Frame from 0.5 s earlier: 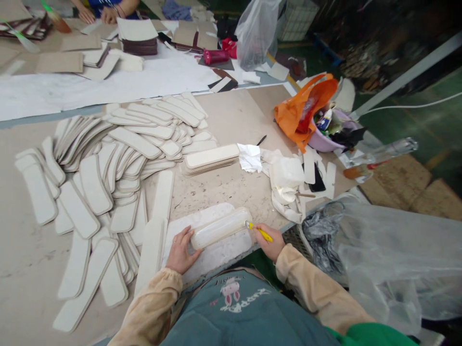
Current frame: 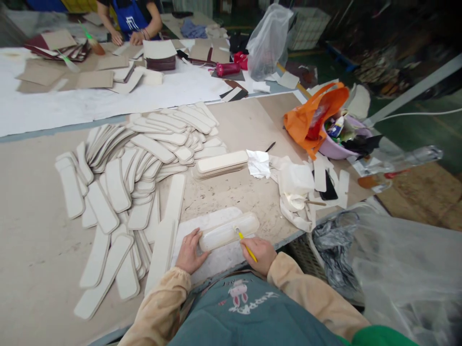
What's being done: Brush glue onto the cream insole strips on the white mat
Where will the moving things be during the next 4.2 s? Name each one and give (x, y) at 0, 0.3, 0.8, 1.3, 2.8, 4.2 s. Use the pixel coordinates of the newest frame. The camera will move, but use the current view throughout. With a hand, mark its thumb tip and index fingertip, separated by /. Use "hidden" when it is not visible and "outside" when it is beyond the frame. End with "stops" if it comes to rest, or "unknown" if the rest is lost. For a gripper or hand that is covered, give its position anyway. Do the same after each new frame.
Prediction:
yellow glue brush: (247, 247) (253, 236) (244, 241) (248, 236) (260, 214) (258, 211)
cream insole insert strip: (161, 256) (161, 256) (161, 256) (163, 245) (230, 230) (225, 230)
left hand: (208, 250)/(203, 233) (207, 251)/(203, 234) (198, 255)/(186, 235) (165, 262)/(151, 259) (204, 241)/(196, 241) (205, 238)/(201, 234)
right hand: (246, 246)/(242, 244) (251, 236)/(249, 233) (242, 247)/(236, 241) (246, 242)/(242, 235) (254, 221)/(259, 220) (253, 221)/(255, 216)

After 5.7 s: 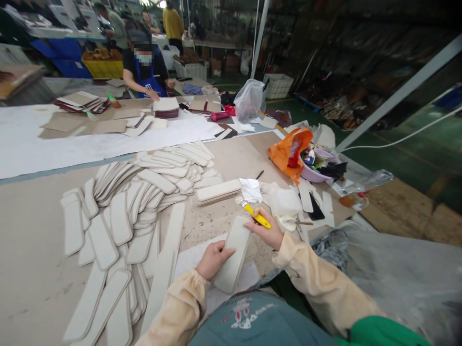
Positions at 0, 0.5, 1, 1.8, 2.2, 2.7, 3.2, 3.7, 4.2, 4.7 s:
yellow glue brush: (254, 214) (256, 214) (266, 207) (272, 202) (267, 194) (248, 178) (248, 178) (259, 230) (228, 269) (223, 268)
beige rounded insole strip: (234, 254) (236, 253) (243, 246) (248, 239) (240, 222) (221, 187) (219, 188) stops
cream insole insert strip: (234, 254) (236, 253) (243, 246) (247, 239) (240, 223) (221, 187) stops
left hand: (235, 250)/(235, 252) (238, 251)/(237, 253) (229, 270)/(236, 266) (236, 262)/(236, 260) (224, 238)/(221, 240) (203, 189)/(199, 188) (198, 191)/(195, 188) (209, 280)/(198, 256) (210, 285)/(200, 261) (209, 283)/(202, 263)
right hand: (247, 224)/(256, 218) (247, 224)/(255, 217) (259, 213)/(266, 209) (265, 207)/(272, 205) (260, 199)/(266, 198) (242, 180)/(246, 181) (241, 182)/(245, 182) (259, 232)/(256, 231) (228, 273)/(226, 275) (222, 270)/(221, 273)

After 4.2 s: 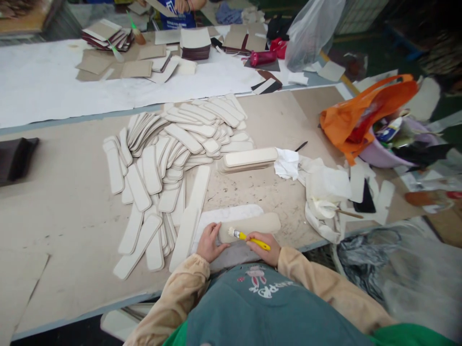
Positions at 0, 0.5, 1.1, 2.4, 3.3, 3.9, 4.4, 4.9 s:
yellow glue brush: (250, 239) (244, 236) (290, 229) (268, 240) (250, 242) (246, 244) (283, 235) (277, 237)
right hand: (250, 243)/(247, 243) (243, 238)/(241, 240) (286, 230)/(283, 230) (266, 246)/(266, 244) (248, 244)/(245, 245) (246, 246)/(242, 247) (281, 238)/(279, 236) (274, 241)/(270, 237)

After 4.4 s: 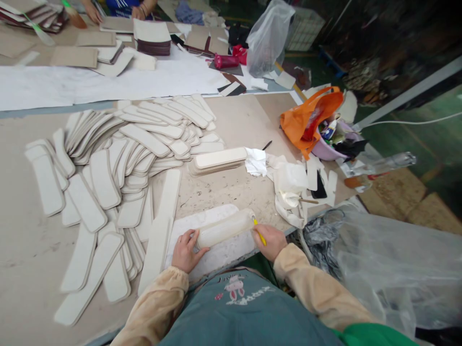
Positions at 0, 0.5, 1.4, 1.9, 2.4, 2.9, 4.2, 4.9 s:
yellow glue brush: (258, 230) (252, 233) (213, 250) (238, 239) (251, 234) (232, 248) (255, 232) (256, 223)
left hand: (206, 248)/(200, 231) (206, 248)/(200, 231) (205, 247)/(200, 231) (207, 249)/(200, 231) (206, 248)/(200, 231) (206, 248)/(200, 230) (187, 247)/(173, 233) (160, 253)/(158, 255)
right hand: (256, 233)/(254, 232) (250, 237)/(246, 235) (213, 259)/(211, 255) (235, 242)/(231, 243) (249, 236)/(245, 237) (234, 252)/(230, 250) (252, 236)/(249, 232) (254, 233)/(251, 229)

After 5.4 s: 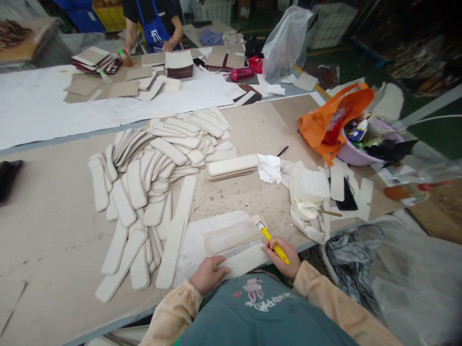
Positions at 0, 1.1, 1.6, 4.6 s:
yellow glue brush: (272, 242) (265, 215) (265, 214) (304, 164)
beige rounded insole strip: (234, 235) (234, 235) (234, 235) (242, 259)
cream insole insert strip: (244, 261) (234, 234) (234, 233) (242, 259)
left hand: (228, 269)/(227, 272) (212, 242)/(206, 239) (213, 241)/(209, 236) (232, 295)/(238, 272)
right hand: (265, 249)/(272, 250) (260, 221)/(261, 221) (261, 224)/(262, 219) (280, 181)/(298, 170)

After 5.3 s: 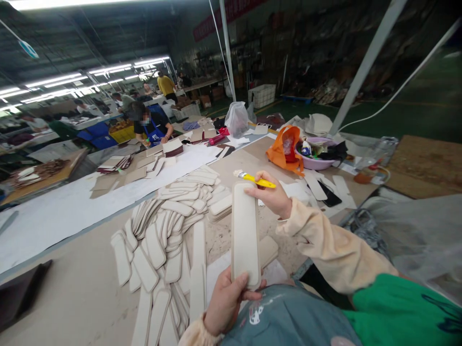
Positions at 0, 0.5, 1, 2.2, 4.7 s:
beige rounded insole strip: (245, 235) (246, 240) (245, 238) (247, 216) (228, 196)
cream insole insert strip: (245, 235) (246, 239) (245, 237) (247, 214) (228, 196)
right hand: (247, 190)/(257, 183) (246, 190)/(255, 184) (250, 188)/(258, 183) (256, 184)/(261, 182) (250, 191)/(252, 190)

